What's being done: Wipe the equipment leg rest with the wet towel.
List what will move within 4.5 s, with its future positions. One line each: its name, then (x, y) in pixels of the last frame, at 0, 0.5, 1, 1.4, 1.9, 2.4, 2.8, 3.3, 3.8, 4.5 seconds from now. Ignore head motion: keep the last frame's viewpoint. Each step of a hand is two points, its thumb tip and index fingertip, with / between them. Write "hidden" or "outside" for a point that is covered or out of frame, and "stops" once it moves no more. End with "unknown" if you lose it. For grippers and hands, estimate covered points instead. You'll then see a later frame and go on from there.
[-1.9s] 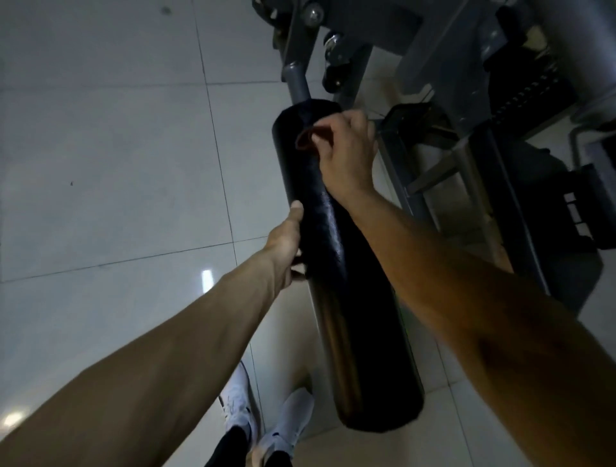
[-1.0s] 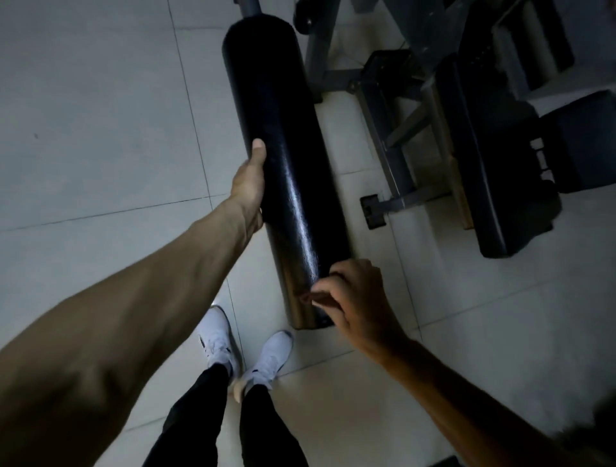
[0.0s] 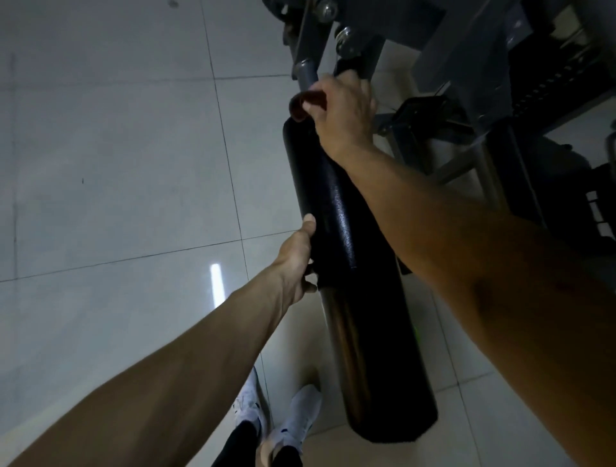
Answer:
dark red towel: (307, 104) (358, 293) (396, 408) (345, 218) (315, 118) (362, 316) (396, 434) (346, 218) (316, 106) (379, 371)
left hand: (313, 216)/(328, 240) (334, 230)/(336, 252) (346, 230)/(346, 252) (315, 221)/(323, 249) (318, 224)/(334, 256) (337, 233)/(343, 257) (374, 240)/(339, 259) (305, 217)/(323, 243) (310, 202)/(327, 232) (348, 216)/(328, 228)
right hand: (305, 98)/(311, 85) (362, 304)/(364, 297) (391, 400)/(392, 393) (347, 216)/(350, 205) (313, 109)/(320, 100) (366, 318)/(368, 307) (398, 431)/(399, 421) (346, 221)/(351, 207) (314, 101)/(323, 91) (382, 375)/(390, 364)

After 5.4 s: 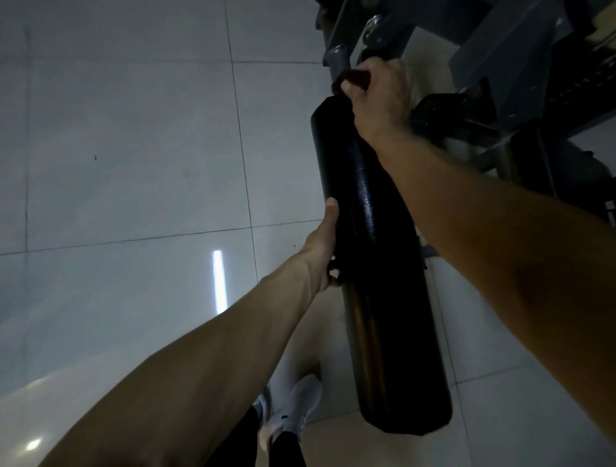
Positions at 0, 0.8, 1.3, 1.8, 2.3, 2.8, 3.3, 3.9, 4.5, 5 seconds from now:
dark red towel: (350, 80) (407, 405) (389, 296) (355, 108) (367, 194) (411, 389) (398, 263) (372, 84) (409, 352) (408, 374)
black cylindrical leg roller pad: (381, 260) (362, 229) (362, 238) (374, 260) (373, 248) (359, 227) (359, 238) (374, 265) (359, 239) (355, 226)
left hand: (335, 198)/(355, 233) (385, 256)/(374, 270) (368, 242)/(355, 263) (340, 192)/(351, 219) (350, 225)/(361, 252) (397, 253)/(365, 256) (355, 234)/(327, 242) (351, 198)/(349, 214) (365, 200)/(358, 216) (388, 246)/(367, 261)
right hand: (347, 78)/(355, 68) (401, 404)/(411, 397) (387, 297)/(395, 286) (354, 102)/(363, 93) (363, 199)/(368, 191) (407, 400)/(421, 390) (388, 267)/(397, 257) (365, 79)/(375, 70) (403, 356)/(409, 344) (401, 378)/(407, 363)

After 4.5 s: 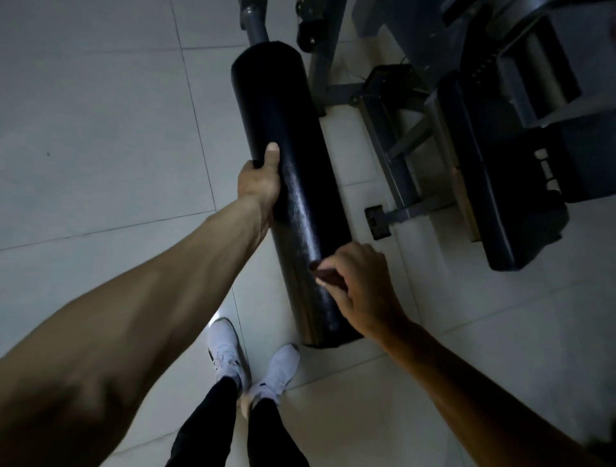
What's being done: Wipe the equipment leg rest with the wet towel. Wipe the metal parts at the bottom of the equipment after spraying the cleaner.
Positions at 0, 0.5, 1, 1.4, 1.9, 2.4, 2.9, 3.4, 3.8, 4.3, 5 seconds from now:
dark red towel: (327, 274) (327, 292) (309, 179) (258, 50) (296, 231) (346, 411) hidden outside outside outside outside
black cylindrical leg roller pad: (301, 196) (296, 188) (305, 201) (312, 210) (302, 199) (302, 187) stops
left hand: (274, 141)/(277, 161) (294, 177)/(290, 202) (268, 155)/(256, 177) (264, 159)/(256, 161) (269, 247)/(270, 223) (306, 383)/(357, 409) unknown
right hand: (322, 278)/(327, 267) (321, 296)/(325, 283) (299, 180)/(308, 171) (250, 49)/(254, 39) (293, 238)/(296, 226) (340, 410)/(352, 374) unknown

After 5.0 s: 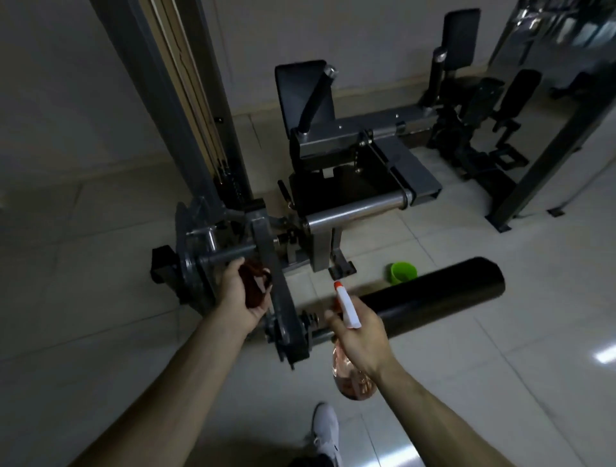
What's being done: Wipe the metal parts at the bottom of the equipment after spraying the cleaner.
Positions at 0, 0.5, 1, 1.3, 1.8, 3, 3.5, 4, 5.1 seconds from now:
dark red towel: (254, 284) (202, 304) (173, 344) (190, 351) (234, 345) (238, 360) (224, 331) (221, 341) (230, 358)
pink spray bottle with white nozzle: (351, 353) (308, 410) (222, 445) (237, 425) (287, 376) (293, 381) stops
left hand: (250, 260)/(263, 268) (193, 280)/(212, 288) (170, 315)/(184, 335) (190, 326)/(202, 343) (234, 327)/(240, 337) (227, 334)/(232, 336) (229, 335)/(229, 325) (224, 345)/(224, 334) (233, 344)/(240, 347)
right hand: (327, 313)/(331, 306) (264, 368)/(268, 361) (193, 385)/(195, 395) (206, 377)/(217, 366) (250, 341)/(270, 316) (257, 342)/(277, 319) (261, 338)/(277, 317) (257, 339)/(275, 317) (262, 340)/(278, 316)

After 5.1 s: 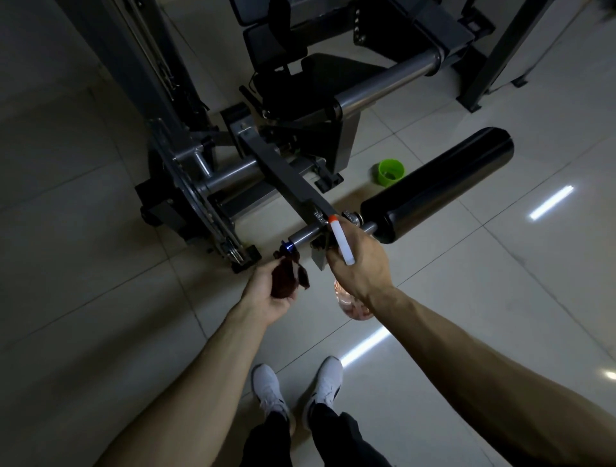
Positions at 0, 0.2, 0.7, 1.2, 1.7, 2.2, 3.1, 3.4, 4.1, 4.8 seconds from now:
dark red towel: (288, 275) (285, 275) (277, 250) (265, 267) (253, 237) (108, 156) (154, 112) (183, 101) (116, 86) (58, 125)
pink spray bottle with white nozzle: (351, 282) (352, 280) (349, 281) (353, 281) (325, 268) (201, 181) (234, 200) (234, 164) (175, 98) (137, 140)
left hand: (288, 261)/(293, 263) (287, 259)/(296, 259) (283, 236)/(293, 235) (269, 267)/(270, 257) (246, 209)/(241, 220) (101, 133)/(111, 143) (156, 96)/(157, 106) (188, 86)/(187, 97) (117, 67)/(117, 80) (60, 113)/(58, 119)
right hand: (329, 245)/(337, 218) (327, 246)/(337, 217) (328, 244)/(335, 219) (326, 246)/(335, 219) (297, 225)/(293, 217) (157, 116)/(147, 100) (202, 140)/(207, 152) (208, 111)/(227, 112) (161, 62)/(165, 58) (112, 116)/(118, 122)

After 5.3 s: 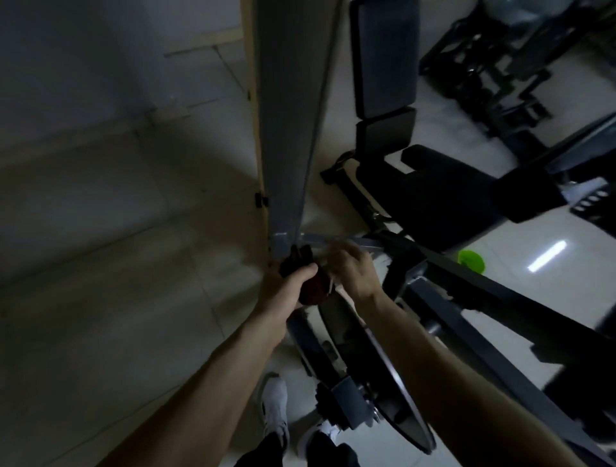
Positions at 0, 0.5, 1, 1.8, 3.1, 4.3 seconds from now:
dark red towel: (310, 279) (456, 330) (391, 307) (406, 313) (423, 304) (399, 311)
left hand: (316, 264)/(310, 260) (394, 309)/(391, 313) (388, 322)/(380, 323) stops
right hand: (334, 255)/(325, 248) (459, 316)/(450, 314) (393, 292)/(386, 307) (407, 297)/(404, 305) (431, 286)/(419, 293) (404, 317)/(394, 300)

